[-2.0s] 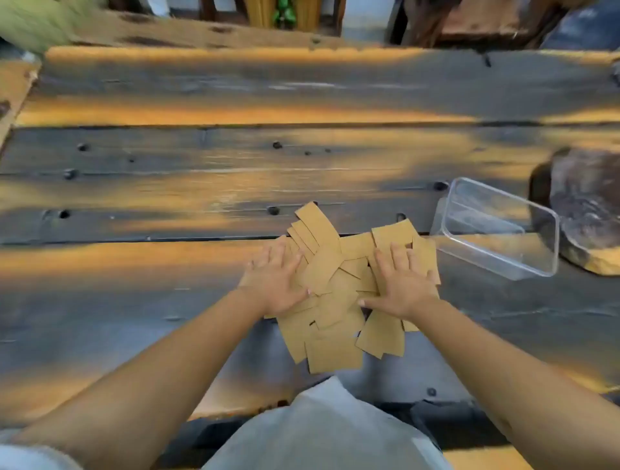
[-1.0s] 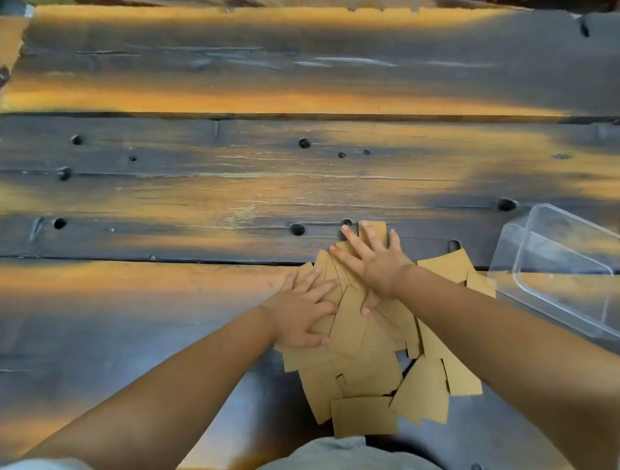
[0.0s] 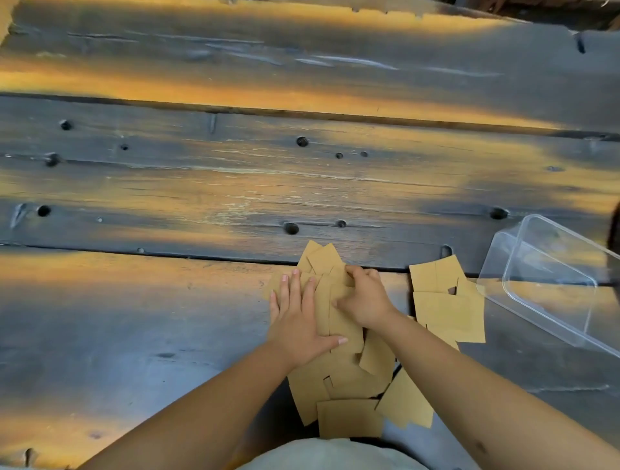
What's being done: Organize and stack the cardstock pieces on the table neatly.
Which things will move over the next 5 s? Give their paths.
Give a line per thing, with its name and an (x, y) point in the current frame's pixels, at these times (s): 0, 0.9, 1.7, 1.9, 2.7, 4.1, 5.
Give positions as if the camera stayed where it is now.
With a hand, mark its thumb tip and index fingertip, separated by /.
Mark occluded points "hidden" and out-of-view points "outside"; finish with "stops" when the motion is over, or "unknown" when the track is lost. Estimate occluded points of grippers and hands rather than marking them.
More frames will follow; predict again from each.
stack of brown cardstock pieces: (325, 289) (329, 290) (328, 290) (325, 289) (327, 224) (334, 215) (337, 223)
left hand: (346, 335)/(310, 274) (339, 325)/(311, 266) (337, 324)/(313, 265) (332, 322)/(306, 261) (321, 235)/(307, 212) (331, 235)/(327, 202) (323, 239)/(327, 206)
right hand: (330, 301)/(346, 266) (323, 300)/(341, 269) (319, 303)/(327, 276) (318, 300)/(327, 275) (320, 240)/(343, 208) (338, 231)/(350, 196) (346, 233)/(352, 203)

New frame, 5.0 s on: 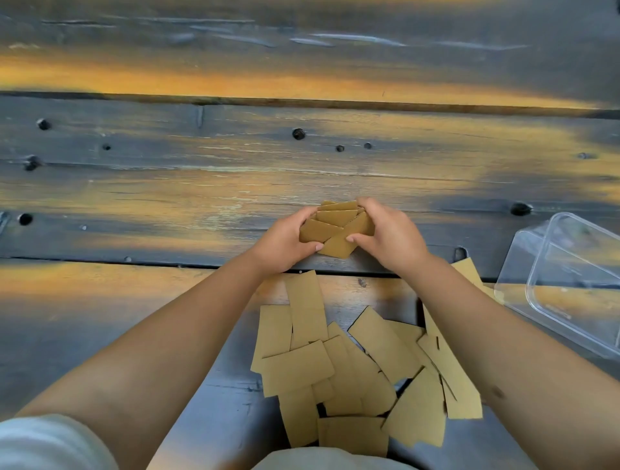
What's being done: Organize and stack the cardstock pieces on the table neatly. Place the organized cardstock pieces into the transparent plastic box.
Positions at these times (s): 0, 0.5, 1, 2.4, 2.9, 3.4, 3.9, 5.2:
stack of brown cardstock pieces: (337, 227) (346, 219) (341, 217) (339, 238) (334, 228) (339, 236) (329, 240) (327, 242)
left hand: (322, 245)/(326, 208) (315, 241)/(323, 189) (319, 231)/(311, 210) (327, 251)/(314, 198) (321, 248)/(321, 219) (325, 248)/(325, 218) (329, 251)/(311, 202) (311, 219)/(306, 208)
right hand: (347, 238)/(354, 204) (357, 231)/(364, 215) (351, 231)/(358, 216) (370, 233)/(375, 222) (323, 214)/(338, 213) (370, 223)/(369, 213) (359, 228)/(353, 219) (330, 254)/(344, 244)

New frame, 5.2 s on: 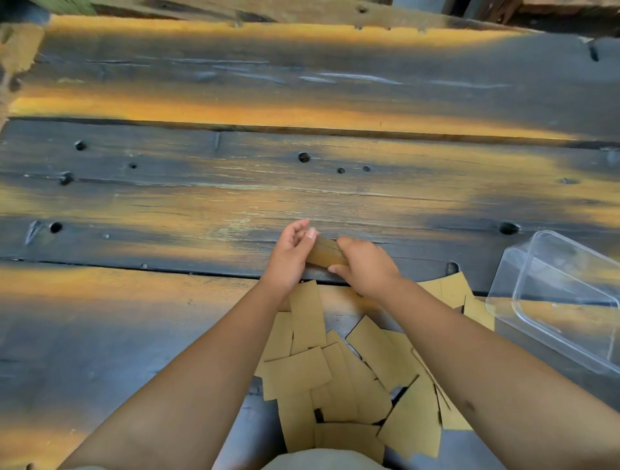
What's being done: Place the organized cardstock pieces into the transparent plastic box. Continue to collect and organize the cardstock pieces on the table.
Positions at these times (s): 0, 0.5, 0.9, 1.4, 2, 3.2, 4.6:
stack of brown cardstock pieces: (326, 253) (429, 291) (585, 300) (544, 293) (507, 281) (516, 278) (516, 278)
stack of brown cardstock pieces: hidden hidden hidden hidden hidden (500, 348) (435, 349)
transparent plastic box: (564, 300) (564, 300) (564, 300) (564, 301) (555, 281) (574, 282) (581, 280)
left hand: (313, 230)/(309, 221) (437, 272)/(438, 267) (560, 295)/(529, 267) (541, 334)/(522, 305) (545, 333)/(525, 326) (512, 342)/(510, 292) (406, 367)/(389, 342)
right hand: (329, 263)/(343, 255) (430, 299)/(432, 289) (589, 306)/(580, 303) (548, 294)/(547, 294) (517, 280)/(518, 273) (571, 299)/(588, 257) (466, 382)/(504, 351)

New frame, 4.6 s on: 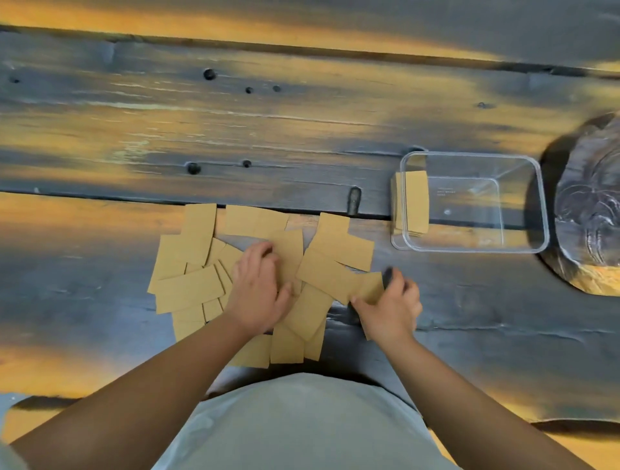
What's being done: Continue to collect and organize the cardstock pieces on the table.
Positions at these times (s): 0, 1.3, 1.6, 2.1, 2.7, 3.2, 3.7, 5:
stack of brown cardstock pieces: (325, 266) (303, 257) (292, 257) (287, 265) (301, 268) (302, 271) (299, 266) (329, 253)
left hand: (291, 281)/(278, 260) (282, 293)/(291, 265) (289, 302)/(271, 269) (262, 281)/(232, 270) (305, 306)/(292, 247) (311, 321)/(304, 251) (308, 312)/(293, 248) (337, 275)/(318, 217)
right hand: (352, 296)/(392, 269) (344, 178)/(333, 168) (299, 217)/(299, 201) (295, 251)/(299, 211) (304, 259)/(331, 225) (291, 283)/(307, 262) (290, 278)/(291, 255) (328, 270)/(345, 233)

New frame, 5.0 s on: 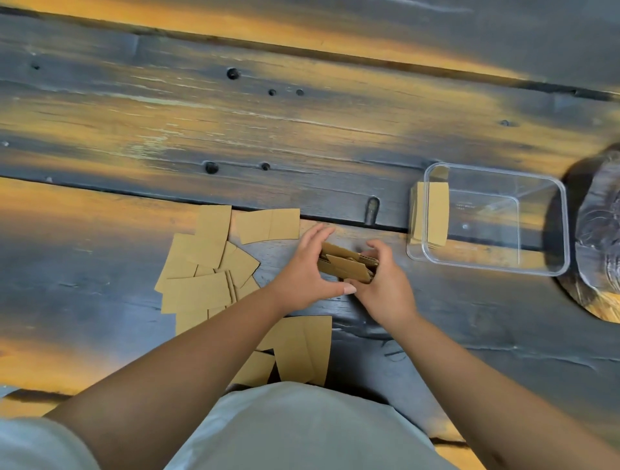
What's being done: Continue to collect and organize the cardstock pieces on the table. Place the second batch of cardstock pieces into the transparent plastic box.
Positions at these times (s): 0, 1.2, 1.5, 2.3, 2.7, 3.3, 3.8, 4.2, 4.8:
stack of brown cardstock pieces: (347, 264) (342, 261) (335, 263) (340, 264) (344, 265) (340, 267) (340, 271) (359, 286) (523, 223)
left hand: (355, 287)/(338, 226) (341, 255)/(337, 242) (328, 257)/(331, 248) (320, 249)/(323, 229) (327, 250)/(336, 241) (333, 272)/(326, 257) (333, 277)/(328, 264) (358, 292)/(356, 278) (453, 291)/(463, 247)
right hand: (343, 280)/(363, 244) (339, 276)/(358, 242) (340, 280)/(351, 240) (368, 245)/(365, 236) (365, 250)/(357, 258) (347, 279)/(353, 250) (345, 280)/(356, 264) (359, 296)/(371, 278) (508, 213)/(510, 214)

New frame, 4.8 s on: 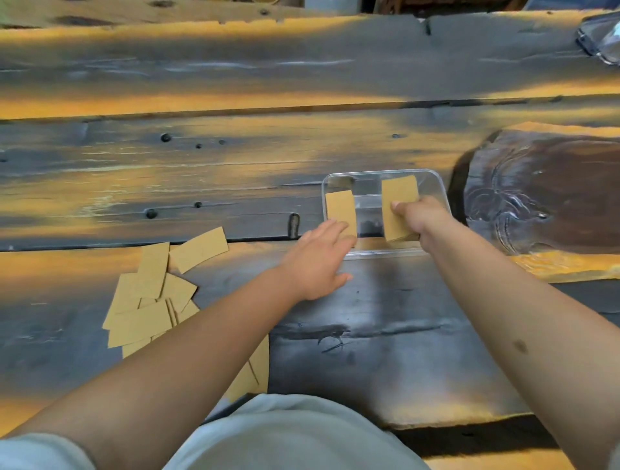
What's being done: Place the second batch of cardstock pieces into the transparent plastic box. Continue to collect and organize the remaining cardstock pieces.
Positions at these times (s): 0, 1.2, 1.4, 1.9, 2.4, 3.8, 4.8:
stack of brown cardstock pieces: (400, 207) (369, 214) (368, 214) (369, 216) (368, 216) (328, 225) (328, 225)
thin bunch of brown cardstock: (252, 373) (252, 373) (252, 373) (252, 373) (252, 373) (242, 352) (207, 339)
loose pile of brown cardstock: (150, 300) (150, 300) (150, 300) (150, 300) (150, 300) (155, 319) (151, 301)
left hand: (351, 273)/(353, 236) (343, 289)/(349, 244) (343, 289)/(348, 245) (359, 264)/(354, 221) (346, 254)/(350, 223) (186, 397)/(168, 340) (168, 359)/(160, 322)
right hand: (389, 202)/(398, 204) (363, 209)/(375, 213) (360, 211)/(375, 211) (367, 218)/(382, 209) (369, 218)/(380, 215) (208, 374)/(250, 339) (171, 362)/(194, 333)

